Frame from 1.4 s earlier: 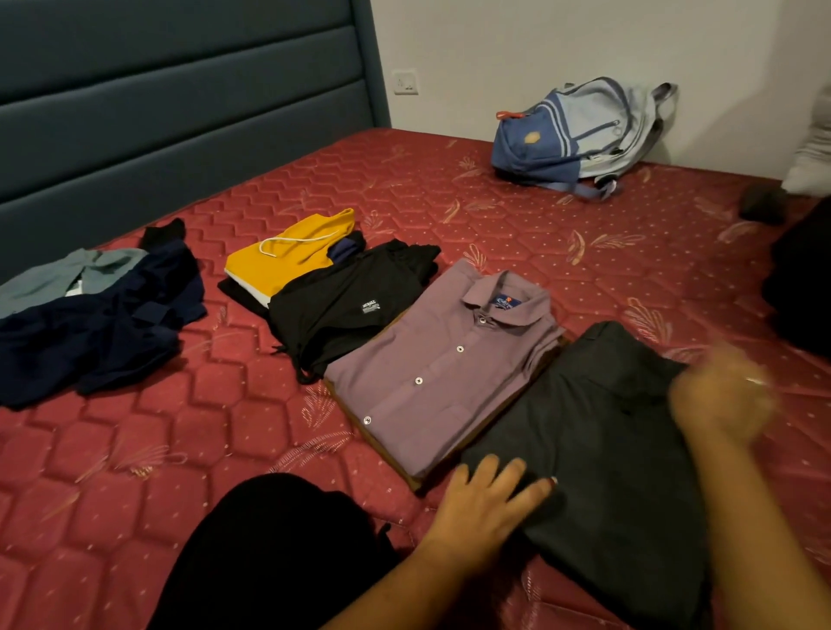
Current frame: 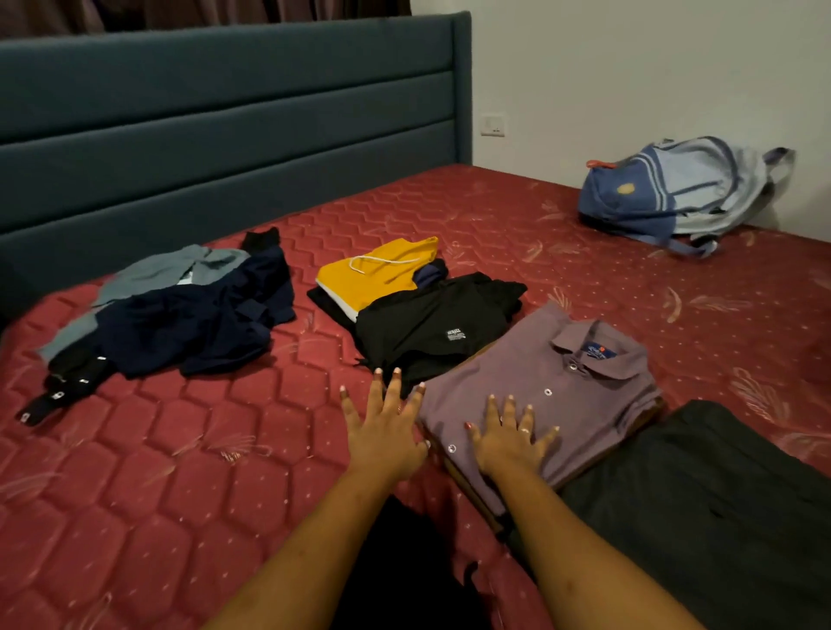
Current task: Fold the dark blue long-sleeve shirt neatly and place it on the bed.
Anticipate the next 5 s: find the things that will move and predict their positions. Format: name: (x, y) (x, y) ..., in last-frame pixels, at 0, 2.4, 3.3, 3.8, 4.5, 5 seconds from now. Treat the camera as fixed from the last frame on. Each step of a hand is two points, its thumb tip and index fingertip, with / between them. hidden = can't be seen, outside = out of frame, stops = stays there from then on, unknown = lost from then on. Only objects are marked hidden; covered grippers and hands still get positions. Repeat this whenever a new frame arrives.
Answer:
dark blue long-sleeve shirt: (201, 322) outside (25, 348) (72, 360) (16, 505) (79, 488)
left hand: (428, 434)/(420, 376) outside outside outside outside (63, 584)/(40, 555)
right hand: (470, 417)/(494, 392) outside (68, 389)/(84, 348) unknown

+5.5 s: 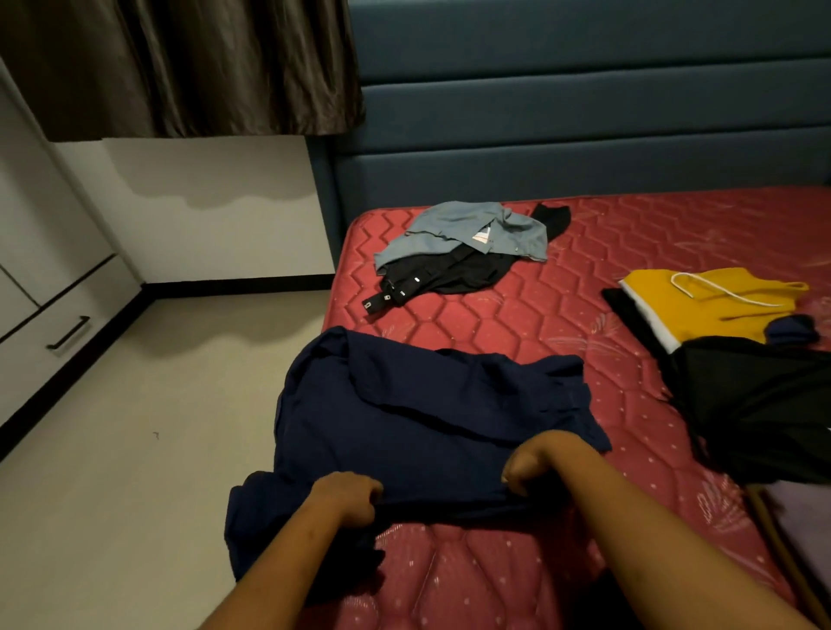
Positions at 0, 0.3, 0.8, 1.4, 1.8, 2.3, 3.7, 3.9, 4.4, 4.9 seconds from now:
dark blue long-sleeve shirt: (415, 435) (423, 477) (439, 479) (429, 481) (457, 472) (461, 436) (447, 444) (463, 442) (472, 448) (463, 438)
left hand: (364, 515)/(374, 510) (394, 565)/(393, 568) (381, 378)/(375, 377) (454, 449)/(450, 409) (455, 371)/(454, 356) (481, 342)/(477, 306) (554, 588)/(542, 507) (524, 555)/(554, 509) (510, 576)/(521, 566) (436, 368)/(432, 358)
right hand: (531, 510)/(523, 505) (504, 504)/(508, 496) (511, 349)/(516, 351) (532, 419)/(556, 384) (528, 387)/(537, 364) (558, 338)/(541, 299) (637, 517)/(627, 509) (696, 506)/(686, 501) (725, 488)/(735, 480) (578, 353)/(575, 340)

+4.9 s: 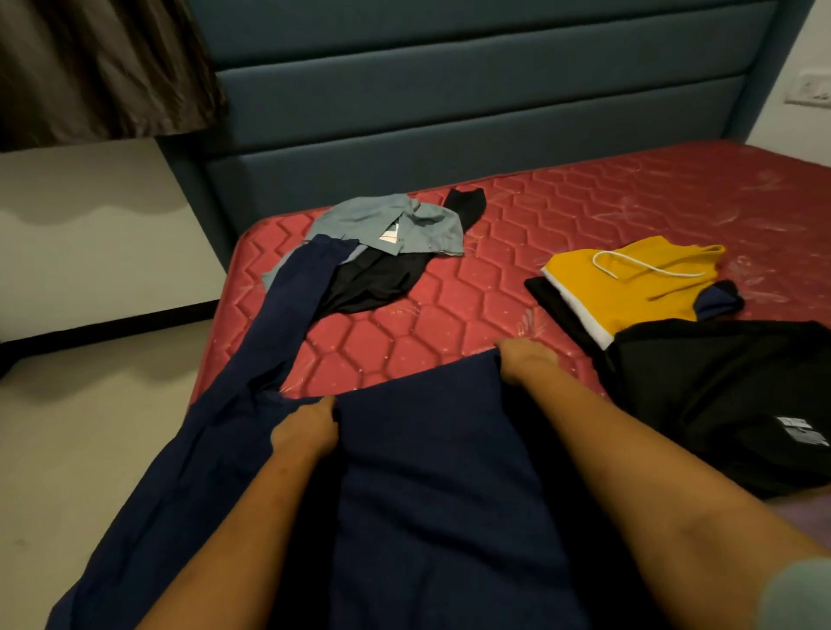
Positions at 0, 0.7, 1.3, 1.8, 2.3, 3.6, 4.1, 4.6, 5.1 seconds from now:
dark blue long-sleeve shirt: (383, 500) (403, 447) (414, 460) (400, 480) (405, 494) outside (365, 612) (349, 604) outside
left hand: (337, 419)/(334, 403) (377, 368)/(350, 339) (418, 419)/(397, 391) outside/(482, 567) outside/(468, 578) outside outside outside outside
right hand: (504, 366)/(501, 348) (531, 311)/(533, 287) (502, 379)/(509, 354) (597, 581)/(602, 509) (706, 588)/(671, 564) outside outside outside outside

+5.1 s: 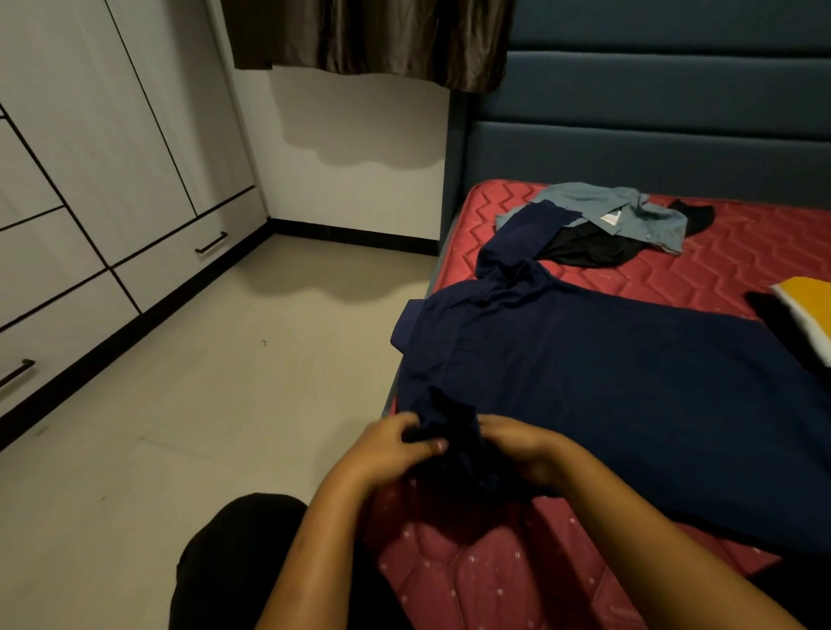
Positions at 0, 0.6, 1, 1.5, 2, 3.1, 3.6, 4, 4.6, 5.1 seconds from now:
dark blue long-sleeve shirt: (591, 396) (594, 366) (590, 355) (581, 351) (600, 358) (606, 356) (601, 354) (605, 357) (607, 356) (594, 359)
left hand: (438, 429)/(429, 411) (447, 402)/(428, 357) (450, 365)/(431, 383) (416, 371)/(415, 387) (505, 419)/(512, 384) (712, 430)/(687, 399) (686, 447)/(699, 432) (619, 437)/(653, 409) (620, 423)/(654, 387) (593, 430)/(627, 398)
right hand: (463, 425)/(444, 424) (506, 349)/(538, 323) (511, 350)/(506, 324) (508, 335)/(521, 304) (749, 465)/(721, 441) outside outside outside (764, 432)/(752, 401) (830, 463)/outside

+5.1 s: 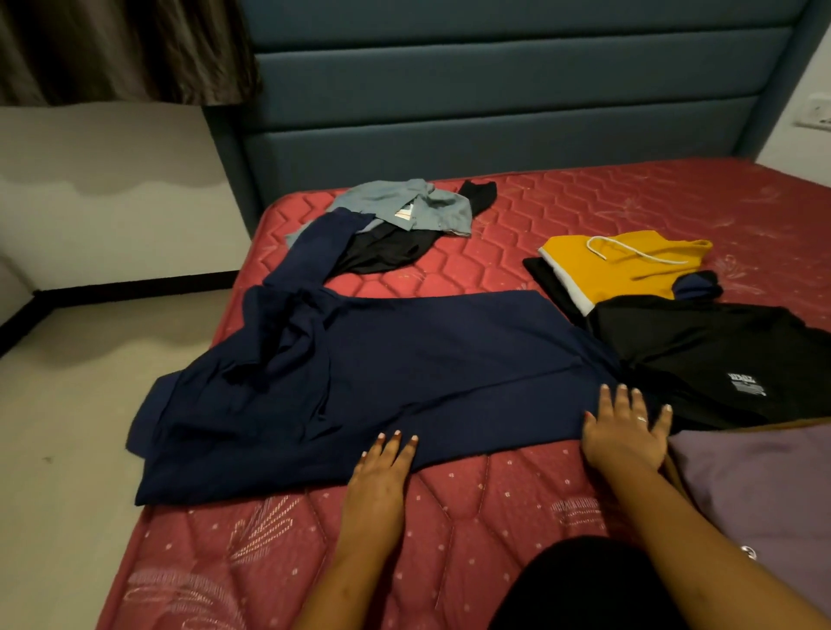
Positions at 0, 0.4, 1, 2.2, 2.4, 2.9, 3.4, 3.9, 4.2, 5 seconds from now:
dark blue long-sleeve shirt: (377, 383) (387, 382) (341, 391) (336, 397) (358, 391) (382, 385) (378, 381) (382, 387) (375, 387) (402, 416)
left hand: (383, 468)/(409, 418) (102, 579)/(154, 532) (178, 470)/(171, 484) (270, 500)/(252, 453) (268, 478)/(240, 445) (283, 418)/(271, 406) (463, 450)/(440, 429) (441, 467)/(450, 425) (410, 452)/(430, 406) (362, 544)/(392, 482)
right hand: (593, 413)/(611, 387) (373, 466)/(372, 420) (278, 423)/(258, 413) (284, 495)/(274, 455) (364, 485)/(352, 435) (351, 474)/(338, 433) (486, 396)/(494, 362) (519, 429)/(515, 383) (574, 428)/(540, 388) (595, 478)/(594, 450)

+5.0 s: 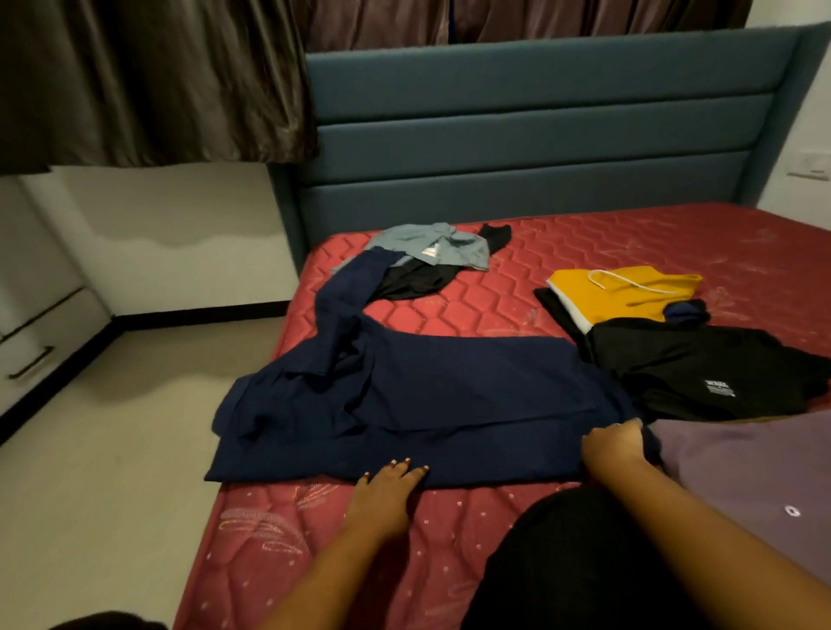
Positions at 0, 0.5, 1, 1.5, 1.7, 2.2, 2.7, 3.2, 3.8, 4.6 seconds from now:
dark blue long-sleeve shirt: (428, 403) (410, 402) (379, 402) (382, 405) (384, 399) (378, 399) (408, 402) (417, 398) (416, 408) (404, 399)
left hand: (396, 499)/(420, 455) (232, 496)/(211, 472) (228, 459)/(220, 460) (255, 461)/(265, 431) (270, 454)/(292, 425) (281, 471)/(316, 432) (278, 501)/(302, 451) (363, 438)/(335, 451) (363, 501)/(350, 492) (504, 428)/(495, 376)
right hand: (585, 455)/(585, 436) (317, 493)/(300, 450) (253, 497)/(246, 467) (282, 419)/(269, 407) (311, 389)/(301, 385) (419, 332)/(408, 321) (497, 406)/(516, 373) (481, 384)/(492, 355) (574, 422)/(586, 394) (593, 394)/(597, 373)

